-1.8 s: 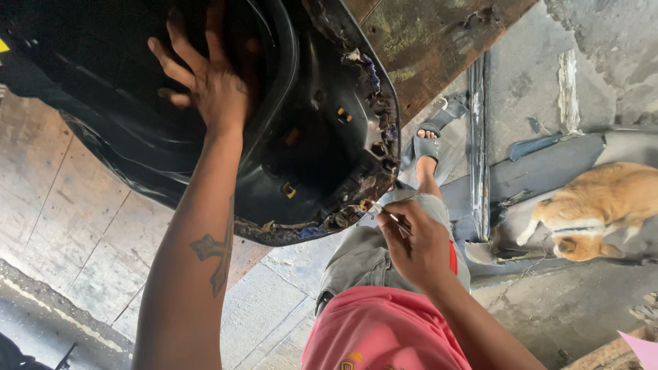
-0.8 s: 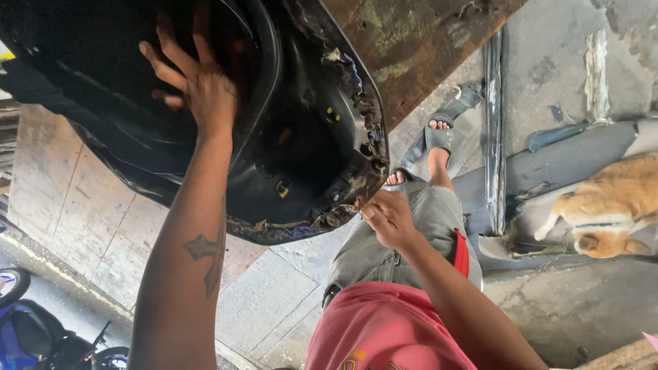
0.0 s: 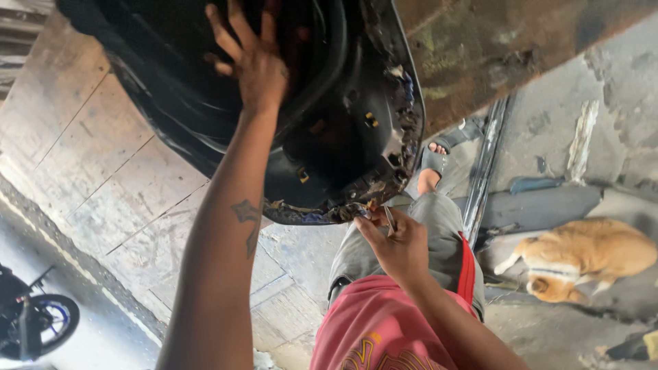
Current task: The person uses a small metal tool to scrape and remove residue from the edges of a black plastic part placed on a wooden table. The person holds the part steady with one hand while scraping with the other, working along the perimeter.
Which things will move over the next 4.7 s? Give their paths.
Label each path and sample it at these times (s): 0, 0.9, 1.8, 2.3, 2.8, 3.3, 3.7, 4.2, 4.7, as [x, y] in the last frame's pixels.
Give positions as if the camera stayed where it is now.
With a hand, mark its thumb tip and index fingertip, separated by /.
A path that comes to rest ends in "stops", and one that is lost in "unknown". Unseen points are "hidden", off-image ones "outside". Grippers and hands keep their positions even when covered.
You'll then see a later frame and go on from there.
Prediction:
black plastic motorcycle seat base: [262, 82] [268, 54] [220, 36] [149, 136] [168, 124] [180, 125] [192, 126] [190, 121] [188, 120]
small metal scraping tool: [390, 218] [388, 219] [467, 171] [485, 166] [447, 164] [414, 136] [421, 146] [436, 161] [398, 135]
left hand: [300, 31]/outside [312, 45]/outside [104, 127]/[138, 120] [134, 246]/[113, 248] [172, 95]/[132, 73] [176, 96]/[142, 76] [189, 99]/[153, 78] [185, 95]/[149, 74] [180, 91]/[147, 72]
right hand: [360, 220]/[370, 215] [390, 226]/[395, 232] [450, 195]/[449, 195] [477, 179]/[491, 150] [437, 173]/[441, 155] [415, 142]/[421, 136] [415, 150]/[422, 139] [418, 171]/[433, 140] [401, 140]/[411, 131]

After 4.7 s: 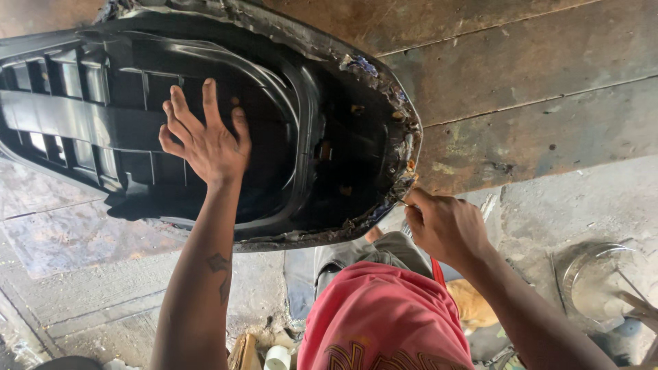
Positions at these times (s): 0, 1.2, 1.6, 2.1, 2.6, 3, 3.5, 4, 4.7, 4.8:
small metal scraping tool: [406, 203] [397, 200] [393, 201] [400, 208] stops
right hand: [409, 208]/[414, 204] [403, 209]/[408, 213] [397, 210]/[399, 203] [403, 212]/[405, 209] [399, 220]/[405, 216] [398, 215]/[401, 207] [404, 215]/[407, 212] [403, 211]/[407, 211] [399, 215]/[404, 213] [398, 212]/[402, 212]

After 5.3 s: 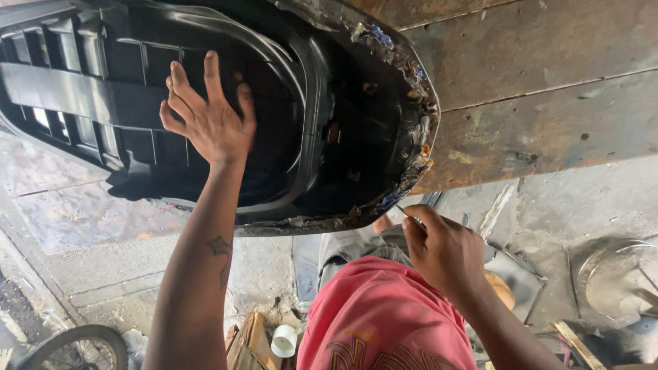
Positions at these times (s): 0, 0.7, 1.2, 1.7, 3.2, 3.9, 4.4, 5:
black plastic motorcycle seat base: [216, 108] [215, 110] [215, 104] [218, 117] [224, 111] [229, 114] [226, 111] [227, 108]
small metal scraping tool: [410, 217] [397, 211] [395, 211] [386, 223] [373, 207] [395, 223] [387, 218] [428, 201]
left hand: [238, 86]/[207, 54] [241, 86]/[209, 54] [243, 85]/[211, 55] [243, 91]/[211, 61] [262, 88]/[231, 57] [256, 90]/[224, 61] [259, 90]/[227, 61] [255, 86]/[223, 57]
right hand: [409, 223]/[414, 218] [403, 215]/[409, 213] [397, 226]/[402, 221] [394, 227]/[400, 227] [386, 217]/[390, 218] [402, 227]/[408, 226] [391, 221]/[401, 217] [418, 207]/[428, 193]

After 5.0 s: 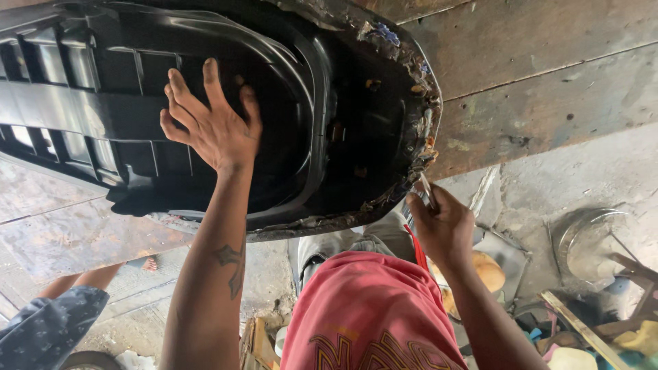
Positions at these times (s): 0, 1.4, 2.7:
black plastic motorcycle seat base: [216, 113] [230, 115] [216, 120]
small metal scraping tool: [427, 191] hidden [487, 86]
left hand: [243, 89]/[208, 61] [245, 96]/[216, 69] [239, 98]/[208, 75]
right hand: [416, 198]/[424, 183] [493, 153]/[507, 146] [423, 164]/[432, 182]

